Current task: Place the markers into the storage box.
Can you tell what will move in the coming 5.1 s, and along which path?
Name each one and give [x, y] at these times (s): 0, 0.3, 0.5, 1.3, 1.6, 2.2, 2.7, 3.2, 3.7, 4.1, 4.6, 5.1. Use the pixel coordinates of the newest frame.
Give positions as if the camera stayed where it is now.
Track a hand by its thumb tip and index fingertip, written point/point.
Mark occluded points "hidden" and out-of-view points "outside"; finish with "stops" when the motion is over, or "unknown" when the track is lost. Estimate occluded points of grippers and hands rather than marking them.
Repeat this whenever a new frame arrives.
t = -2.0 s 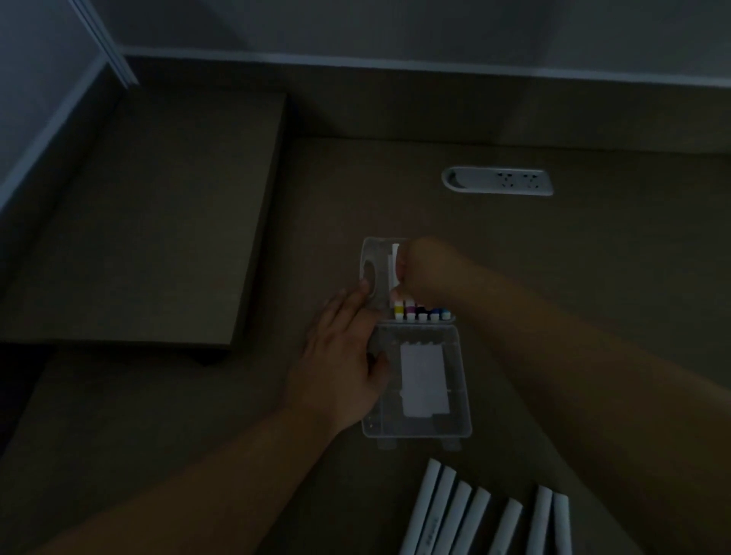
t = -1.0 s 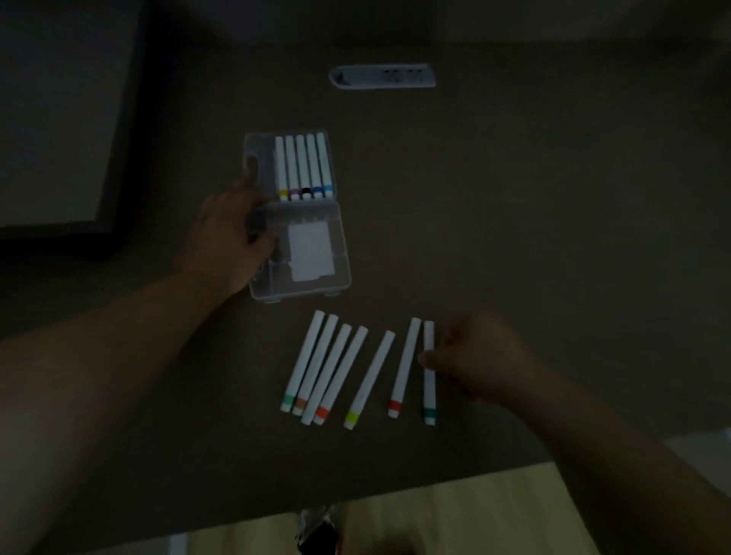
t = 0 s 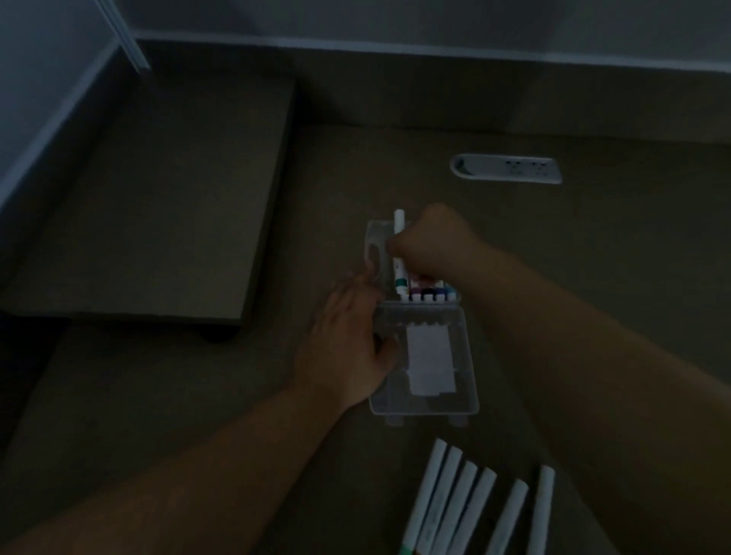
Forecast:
red-banded marker: [540, 523] [540, 523] [540, 523] [540, 523] [540, 523] [547, 536] [547, 448] [466, 345] [467, 363] [469, 365] [483, 399] [483, 399]
lime-banded marker: [505, 531] [505, 531] [505, 531] [505, 531] [505, 531] [505, 531] [505, 531] [505, 531] [505, 531] [505, 531] [505, 531] [501, 548]
left hand: [402, 330]/[392, 293] [400, 328]/[388, 278] [400, 329]/[385, 270] [403, 331]/[389, 278] [398, 332]/[385, 287] [393, 336]/[389, 303] [395, 335]/[387, 299] [395, 333]/[387, 296] [395, 334]/[386, 299] [396, 331]/[388, 297] [394, 335]/[388, 307] [394, 334]/[390, 293]
right hand: [385, 241]/[406, 250] [378, 256]/[396, 270] [388, 270]/[402, 273] [402, 258]/[414, 265] [540, 398]/[549, 414] [523, 524]/[534, 510] [525, 426]/[535, 431] [445, 332]/[454, 324] [448, 347]/[456, 335] [448, 351]/[459, 349] [470, 359]/[489, 367] [492, 504]/[505, 500]

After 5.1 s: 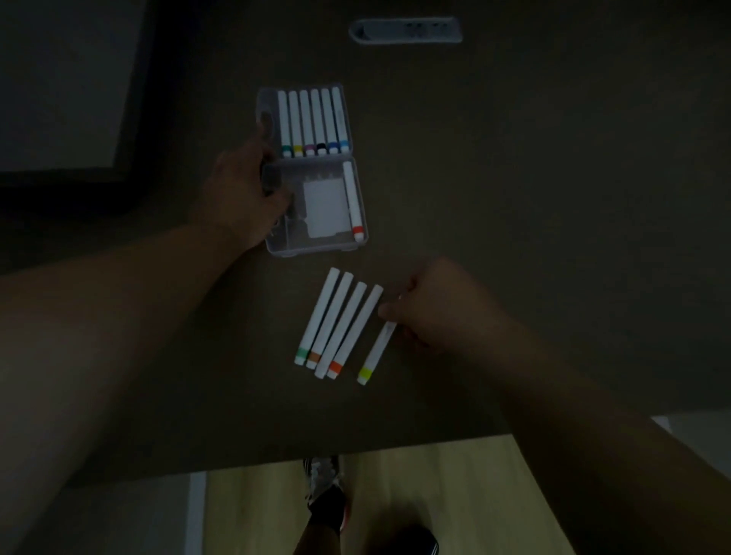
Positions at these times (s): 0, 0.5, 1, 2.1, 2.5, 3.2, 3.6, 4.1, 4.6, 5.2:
lime-banded marker: [383, 339] [408, 287] [335, 192] [325, 203] stops
orange-banded marker: [355, 332] [355, 332] [355, 332] [355, 332] [351, 338] [359, 232] [322, 197] [328, 204] [316, 205] [316, 205]
all-white marker: [340, 330] [340, 330] [340, 330] [340, 330] [340, 330] [340, 330] [340, 330] [340, 330] [340, 330] [358, 333]
left hand: [291, 191]/[281, 150] [289, 188]/[271, 140] [285, 181]/[276, 148] stops
right hand: [376, 307]/[390, 306] [397, 269]/[407, 260] [325, 178]/[330, 160] [345, 248]/[353, 245] [345, 318]/[352, 307] [346, 214]/[355, 193] [313, 182]/[321, 167] [324, 195]/[332, 178] [320, 203]/[330, 195] [351, 308]/[354, 298]

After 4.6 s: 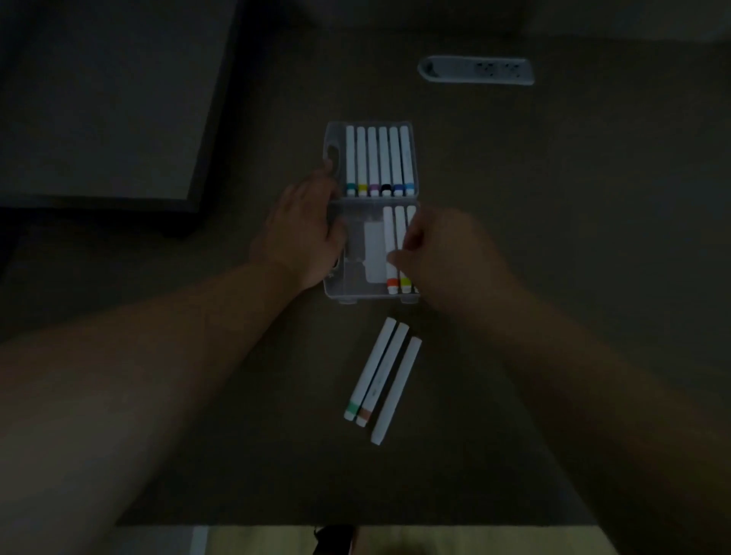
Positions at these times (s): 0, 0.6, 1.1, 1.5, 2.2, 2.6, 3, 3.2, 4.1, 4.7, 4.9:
all-white marker: [396, 390] [414, 393] [433, 319] [381, 252] [378, 253] [374, 267] stops
brown-banded marker: [383, 375] [383, 375] [383, 375] [383, 375] [383, 375] [383, 375] [380, 376] [391, 378] [367, 249] stops
right hand: [386, 252]/[396, 243] [408, 365]/[411, 353] [419, 291]/[428, 266] [370, 226]/[378, 209] [370, 229]/[375, 198] [402, 237]/[409, 235] [375, 369]/[377, 353] [380, 362]/[384, 343] [351, 222]/[362, 212] [358, 240]/[367, 217] [352, 234]/[366, 216]

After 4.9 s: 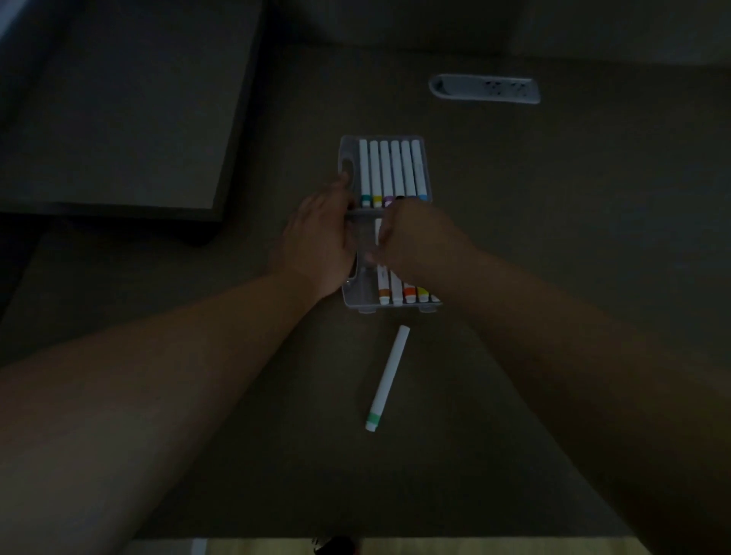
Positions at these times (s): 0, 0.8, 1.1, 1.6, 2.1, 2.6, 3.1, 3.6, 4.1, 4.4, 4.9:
light green-banded marker: [388, 378] [417, 388] [417, 321] [371, 254] [368, 253] [368, 255] [365, 247] [383, 212] stops
left hand: [359, 219]/[351, 191] [351, 217]/[353, 200] [353, 218]/[349, 195] [351, 219]/[350, 196] [352, 222]/[346, 180] [358, 223]/[350, 196] [360, 225]/[345, 175] [362, 218]/[357, 193] [366, 209]/[341, 173] [361, 203]/[341, 170] [373, 181]/[363, 158]
right hand: [369, 243]/[381, 225] [399, 378]/[407, 362] [396, 303]/[410, 299] [365, 243]/[377, 235] [361, 253]/[377, 251] [363, 254]/[377, 255] [359, 253]/[379, 255] [386, 210]/[390, 217] [414, 163]/[411, 161] [417, 169]/[415, 160] [428, 172]/[424, 147]

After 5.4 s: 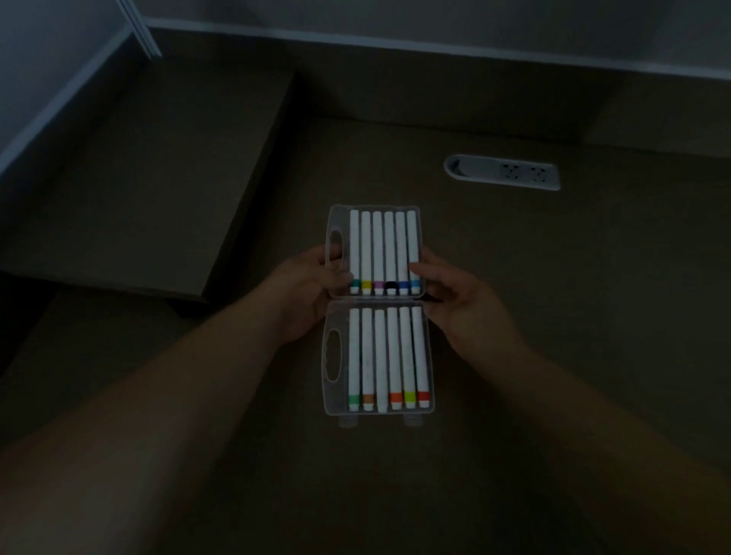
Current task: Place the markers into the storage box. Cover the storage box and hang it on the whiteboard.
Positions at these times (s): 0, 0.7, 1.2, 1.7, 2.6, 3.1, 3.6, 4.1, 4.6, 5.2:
clear plastic marker case: [376, 301] [383, 293] [380, 288] [390, 263] [393, 282] [392, 288] [392, 290] [394, 288] [414, 290] [439, 311]
left hand: [352, 275]/[353, 250] [349, 244]/[362, 238] [341, 250]/[354, 235] [324, 216]/[371, 237] [359, 251]/[370, 261] [358, 261]/[366, 271] [358, 255]/[366, 269] [391, 309]/[370, 270] [376, 305]/[374, 284] [422, 284]/[417, 266]
right hand: [419, 306]/[407, 267] [438, 323]/[428, 311] [426, 337]/[423, 294] [416, 276]/[422, 278] [406, 291]/[413, 259] [419, 258]/[410, 269] [425, 262]/[415, 274] [432, 254]/[418, 265] [449, 274]/[439, 262] [513, 311]/[513, 276]

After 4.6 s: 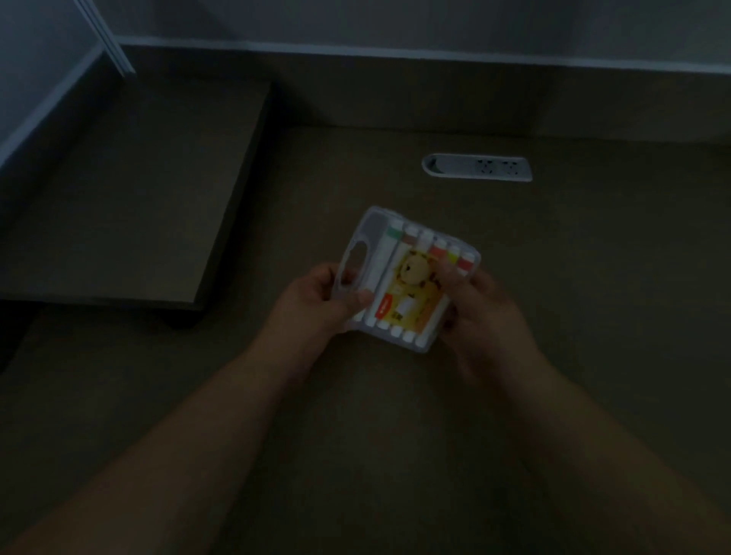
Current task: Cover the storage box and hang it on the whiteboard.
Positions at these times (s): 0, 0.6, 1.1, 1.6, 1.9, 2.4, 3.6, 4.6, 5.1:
clear plastic marker case: [404, 280] [433, 298] [533, 327] outside hidden hidden hidden hidden hidden
left hand: [369, 296]/[365, 277] [412, 270]/[405, 256] [515, 281]/[503, 265] outside unknown
right hand: [437, 260]/[426, 251] [500, 289]/[497, 259] [597, 321]/[573, 296] outside unknown

